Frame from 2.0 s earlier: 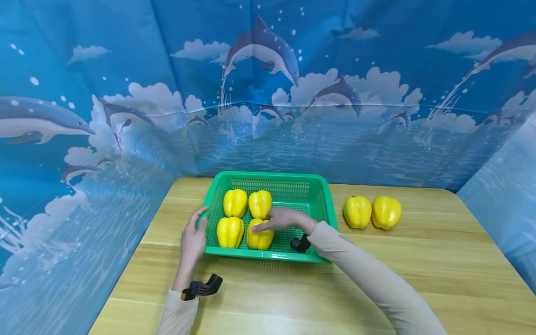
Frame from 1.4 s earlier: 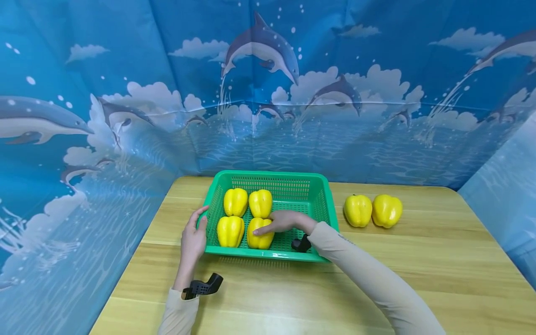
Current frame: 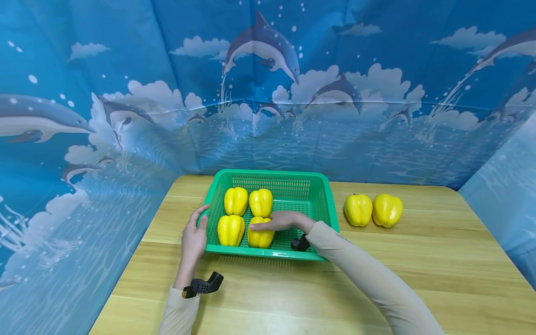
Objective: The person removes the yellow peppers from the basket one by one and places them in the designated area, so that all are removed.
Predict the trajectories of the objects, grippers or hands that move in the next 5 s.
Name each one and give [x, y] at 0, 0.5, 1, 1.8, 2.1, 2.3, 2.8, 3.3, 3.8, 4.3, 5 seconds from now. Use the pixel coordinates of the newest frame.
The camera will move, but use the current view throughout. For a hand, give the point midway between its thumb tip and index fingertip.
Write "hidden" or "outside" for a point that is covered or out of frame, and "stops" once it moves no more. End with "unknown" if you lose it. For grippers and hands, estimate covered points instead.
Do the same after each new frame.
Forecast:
yellow bell pepper: [261, 232] [261, 232] [261, 232] [264, 230] [265, 226] [266, 223] [268, 215] [278, 206] [304, 192] [340, 186] [400, 187]
right hand: [267, 228] [266, 229] [267, 229] [267, 231] [268, 227] [270, 225] [274, 213] [286, 200] [315, 185] [350, 177] [410, 179]

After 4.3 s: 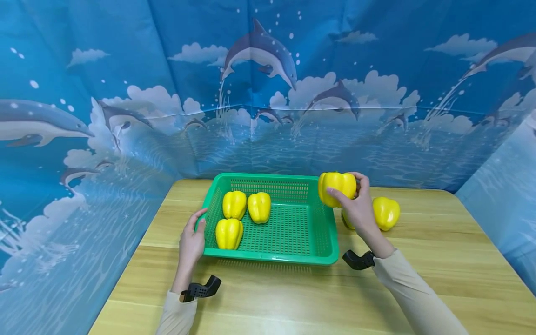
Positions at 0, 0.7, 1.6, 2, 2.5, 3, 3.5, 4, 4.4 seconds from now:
yellow bell pepper: [338, 189] [396, 190] [420, 207] [417, 212] [413, 216] stops
right hand: [347, 181] [407, 183] [433, 201] [430, 208] [427, 211] stops

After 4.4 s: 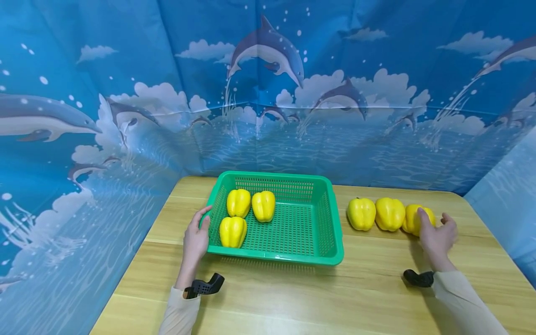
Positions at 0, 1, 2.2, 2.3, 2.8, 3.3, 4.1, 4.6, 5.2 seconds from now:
right hand: [442, 212] [382, 191] [309, 192] [305, 192] [289, 191] [277, 196] [271, 199] stops

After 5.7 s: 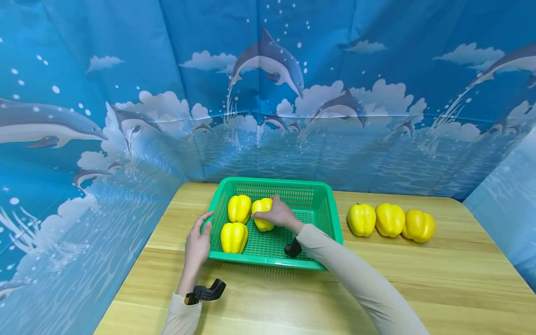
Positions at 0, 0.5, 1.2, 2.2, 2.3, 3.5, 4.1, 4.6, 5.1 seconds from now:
yellow bell pepper: [264, 215] [264, 207] [270, 200] [296, 196] [299, 195] [371, 200] [407, 205] [440, 211] [463, 216]
right hand: [271, 206] [270, 201] [278, 192] [304, 188] [308, 188] [381, 190] [419, 198] [451, 205] [472, 211]

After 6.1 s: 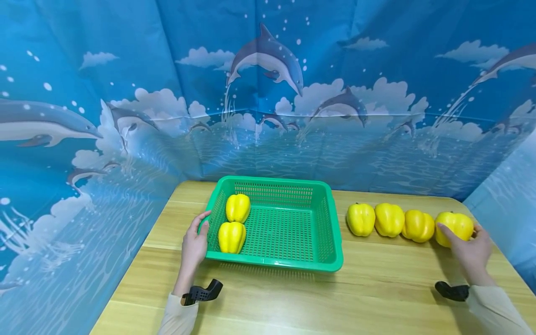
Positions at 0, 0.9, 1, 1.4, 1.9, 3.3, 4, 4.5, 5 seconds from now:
right hand: [466, 225] [465, 228] [464, 229] [464, 228] [467, 231] [410, 207] [363, 215] [333, 226] [311, 235]

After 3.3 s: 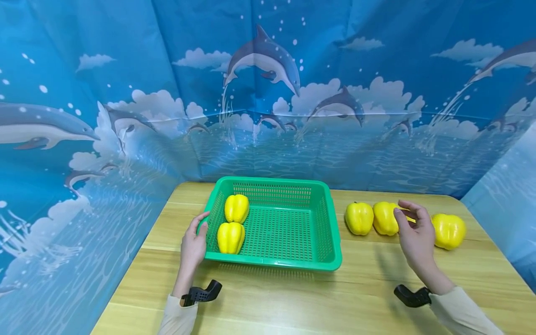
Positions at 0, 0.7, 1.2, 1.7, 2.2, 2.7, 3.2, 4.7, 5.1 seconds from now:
right hand: [408, 206] [361, 214] [331, 225] [309, 234] [292, 226] [276, 220] [264, 220] [245, 227] [241, 232]

